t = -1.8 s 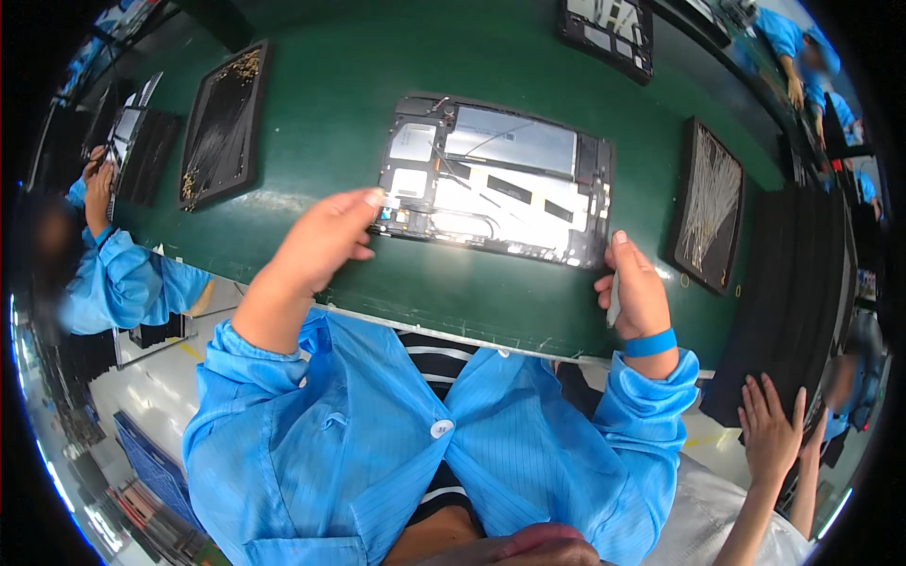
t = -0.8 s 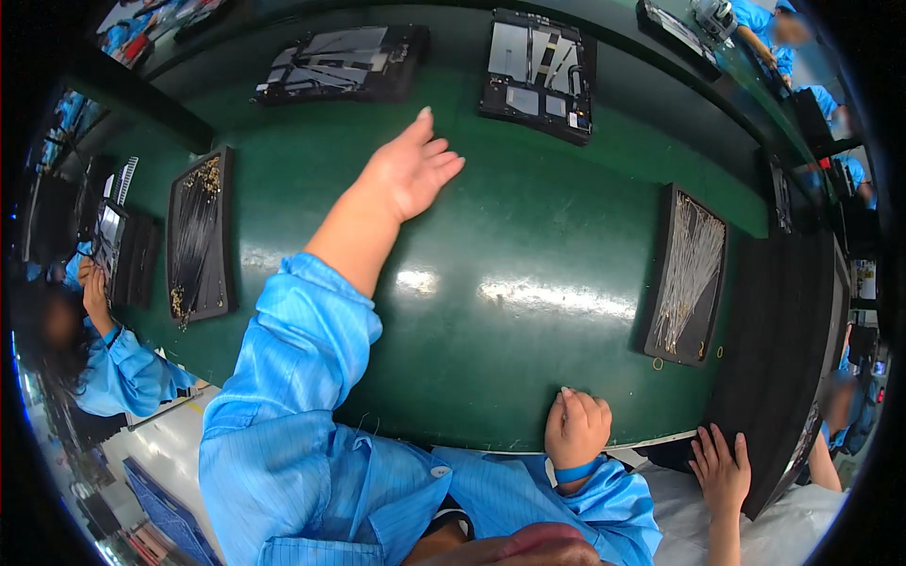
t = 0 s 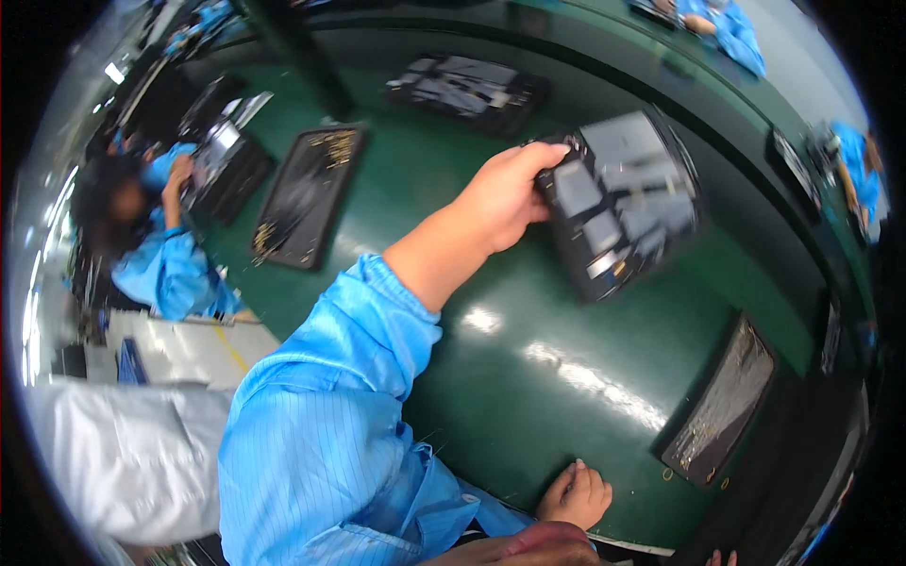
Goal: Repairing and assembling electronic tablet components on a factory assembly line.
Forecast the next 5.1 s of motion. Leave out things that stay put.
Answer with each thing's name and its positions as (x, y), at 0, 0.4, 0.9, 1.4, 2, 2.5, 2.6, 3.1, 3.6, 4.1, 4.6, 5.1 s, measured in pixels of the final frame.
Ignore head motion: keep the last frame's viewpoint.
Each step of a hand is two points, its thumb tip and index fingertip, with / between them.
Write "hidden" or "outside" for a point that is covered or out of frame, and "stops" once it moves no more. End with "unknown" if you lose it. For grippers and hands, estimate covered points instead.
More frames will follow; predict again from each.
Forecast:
open tablet assembly: (621, 202) (504, 359) stops
white tape-wrapped pry tool: hidden hidden hidden hidden hidden (472, 485) (491, 469) (482, 418) (461, 409) (476, 399) (482, 396) (453, 358)
thin black antenna cable: hidden hidden hidden (332, 190) (389, 372) (432, 417) (402, 380) (388, 366) (385, 364) (398, 366) (417, 402) (481, 335)
left hand: (558, 153)/(570, 160) (419, 229)/(412, 234) (324, 186)/(321, 188) (320, 183)/(322, 189) (397, 406)/(403, 399) (434, 439)/(442, 433) (441, 414)/(445, 408) (436, 399)/(443, 391) (429, 401)/(441, 390) (384, 354)/(393, 362) (398, 425)/(410, 419) (404, 403)/(418, 397)
right hand: (572, 471)/(579, 464) (582, 461)/(591, 455) (588, 466)/(596, 460) (600, 450)/(616, 440) (463, 457)/(471, 448) (465, 447)/(463, 448) (502, 427)/(495, 419) (519, 422)/(526, 387) (440, 396)/(451, 383) (504, 382)/(520, 358) (524, 373)/(524, 355) (432, 365)/(448, 355)

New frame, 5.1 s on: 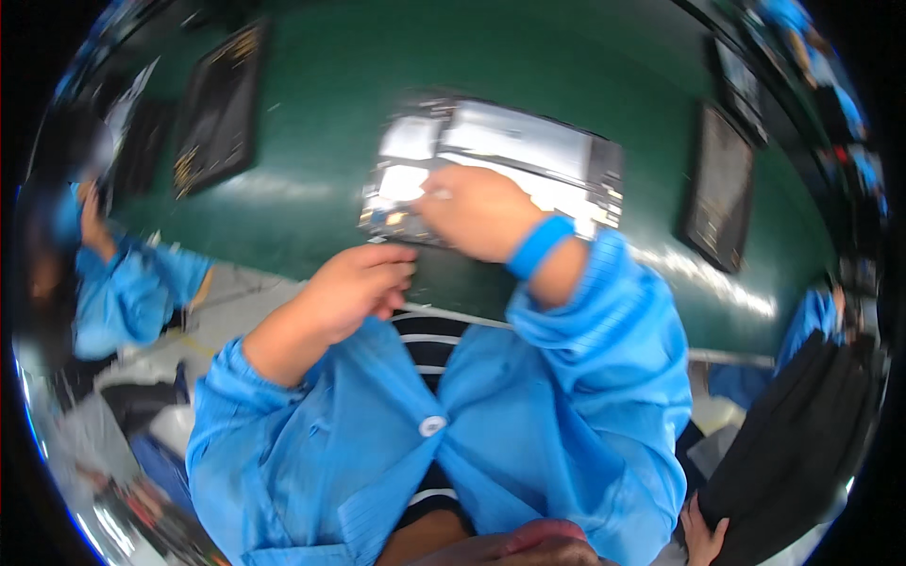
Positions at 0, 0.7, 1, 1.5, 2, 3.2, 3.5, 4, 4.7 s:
open tablet assembly: (493, 177) (493, 177) (493, 177) (493, 177) (493, 177) (493, 177) (493, 177) (510, 180) (463, 10)
white tape-wrapped pry tool: (440, 194) hidden hidden hidden (577, 309) (562, 255) (546, 254) (627, 299) hidden
thin black antenna cable: (460, 163) (474, 139) (474, 139) (474, 139) (474, 139) (474, 139) hidden hidden hidden
thin gray antenna cable: hidden (711, 208) (720, 230) (608, 248) (507, 249) (508, 243) (522, 245) hidden hidden
left hand: (404, 267)/(415, 259) (361, 224)/(405, 250) (360, 228)/(400, 256) (496, 274)/(527, 218) (488, 257)/(497, 244) (502, 257)/(510, 246) (505, 258)/(519, 244) (390, 213)/(375, 181) (384, 161)/(353, 126)
right hand: (421, 206)/(432, 196) (698, 228)/(703, 230) (731, 240)/(721, 253) (623, 252)/(597, 254) (602, 248)/(584, 256) (603, 246)/(582, 233) (556, 243)/(544, 241) (646, 235)/(637, 232) (547, 1)/(540, 24)

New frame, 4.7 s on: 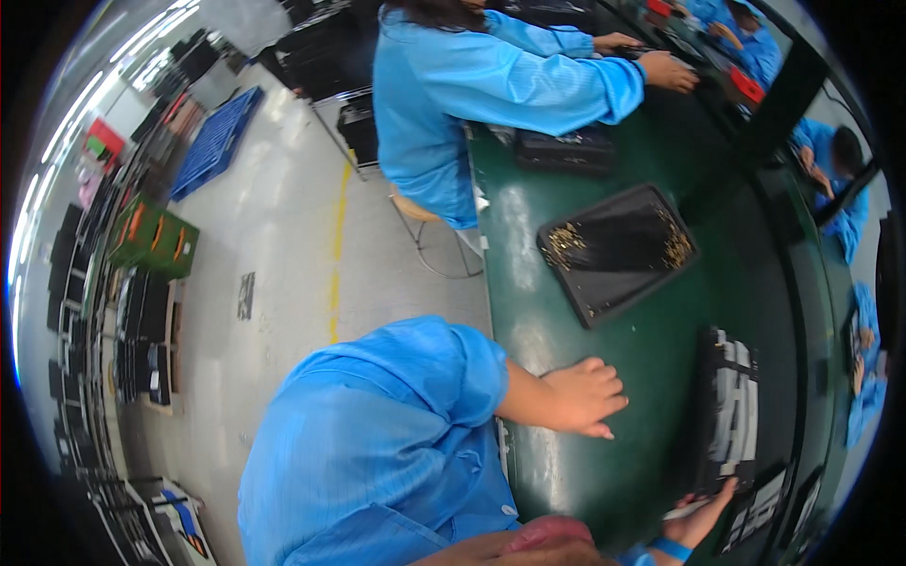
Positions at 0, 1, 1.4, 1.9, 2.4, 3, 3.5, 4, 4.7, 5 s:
open tablet assembly: (722, 422) (775, 323) (775, 323) (775, 323) (775, 323) (775, 323) (775, 323) hidden hidden hidden
open tablet assembly: (757, 507) (757, 507) (757, 507) (758, 513) (625, 528) (620, 518) stops
white tape-wrapped pry tool: hidden (606, 536) (579, 549) (594, 550) (533, 545) (543, 535) (549, 532) (560, 529) (550, 545) (536, 548)
thin black antenna cable: hidden hidden hidden hidden hidden hidden (621, 228) (632, 351) (582, 473) (568, 473)
left hand: (603, 432)/(625, 395) (612, 413)/(612, 388) (736, 485)/(717, 465) (763, 468)/(757, 465) (686, 425)/(679, 400) (617, 224)/(605, 208) (621, 234)/(609, 219) (632, 365)/(633, 349) (569, 446)/(588, 454) (561, 451)/(585, 453)
right hand: (736, 479)/(721, 475) (649, 542)/(649, 522) (619, 544)/(616, 526) (604, 541)/(607, 525) (529, 542)/(532, 523) (549, 526)/(546, 517) (551, 521)/(554, 515) (566, 518)/(563, 511) (592, 522)/(586, 507) (576, 522)/(562, 506)

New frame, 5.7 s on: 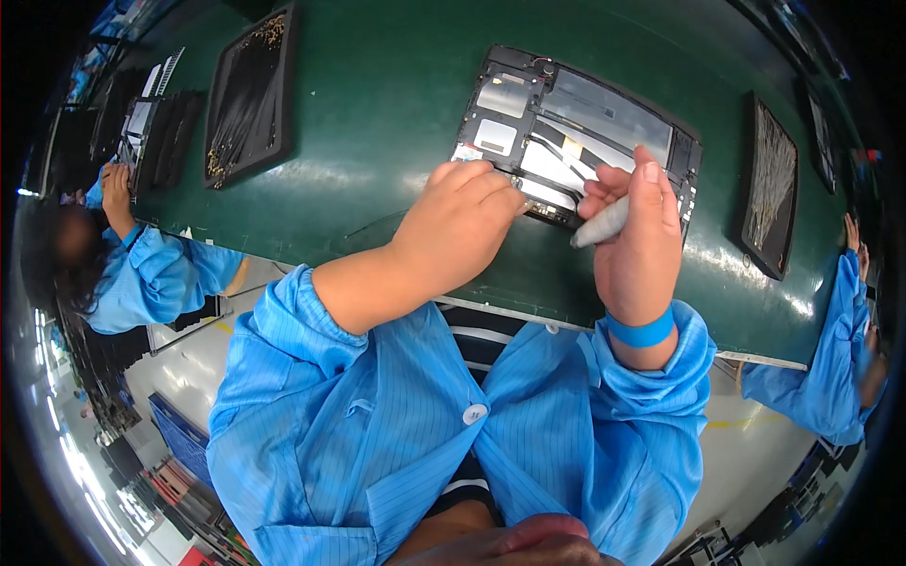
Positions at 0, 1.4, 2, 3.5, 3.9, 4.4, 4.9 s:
white tape-wrapped pry tool: (600, 224) (594, 176) (591, 180) (723, 327) (636, 313) (660, 260) (652, 252)
thin black antenna cable: (411, 212) (466, 193) (530, 241) (554, 104) stops
thin gray antenna cable: hidden hidden hidden (727, 312) (622, 296) (604, 243) (598, 240)
left hand: (509, 214)/(519, 202) (432, 159)/(444, 167) (504, 232)/(510, 230) (536, 279)/(545, 247) (587, 268)/(598, 258) (588, 241)/(598, 232) (583, 240)/(591, 229)
right hand: (653, 168)/(624, 150) (642, 129)/(615, 123) (630, 124)/(605, 119) (748, 272)/(738, 273) (649, 247)/(635, 249) (716, 263)/(700, 230) (687, 256)/(681, 227)

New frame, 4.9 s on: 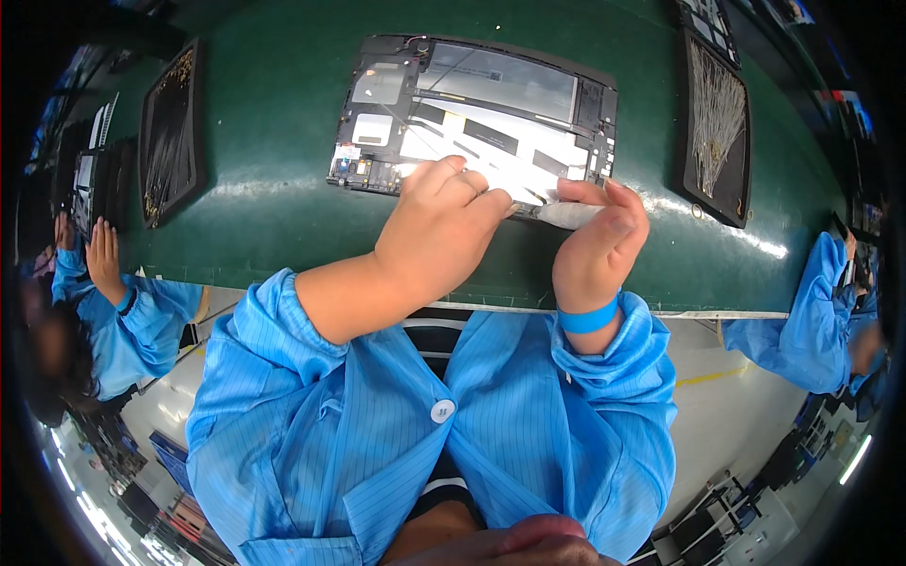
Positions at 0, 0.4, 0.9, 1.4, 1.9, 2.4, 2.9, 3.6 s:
open tablet assembly: (474, 130) (474, 130) (474, 130) (469, 23) outside stops
white tape-wrapped pry tool: (568, 215) (570, 218) (632, 266) (627, 258) (621, 248) (528, 187) (417, 262) (446, 262)
left hand: (495, 214)/(500, 201) (490, 214)/(503, 199) (357, 157)/(339, 121) (440, 115)/(453, 94) (340, 21)/(328, 18) (314, 134)/(303, 124) (270, 233)/(258, 224) (272, 233)/(259, 223)
right hand: (609, 213)/(601, 183) (530, 197)/(530, 189) (669, 211)/(658, 201) (622, 241)/(631, 234) (619, 235)/(629, 228) (527, 191)/(531, 173) (401, 266)/(391, 242) (420, 219)/(408, 212)

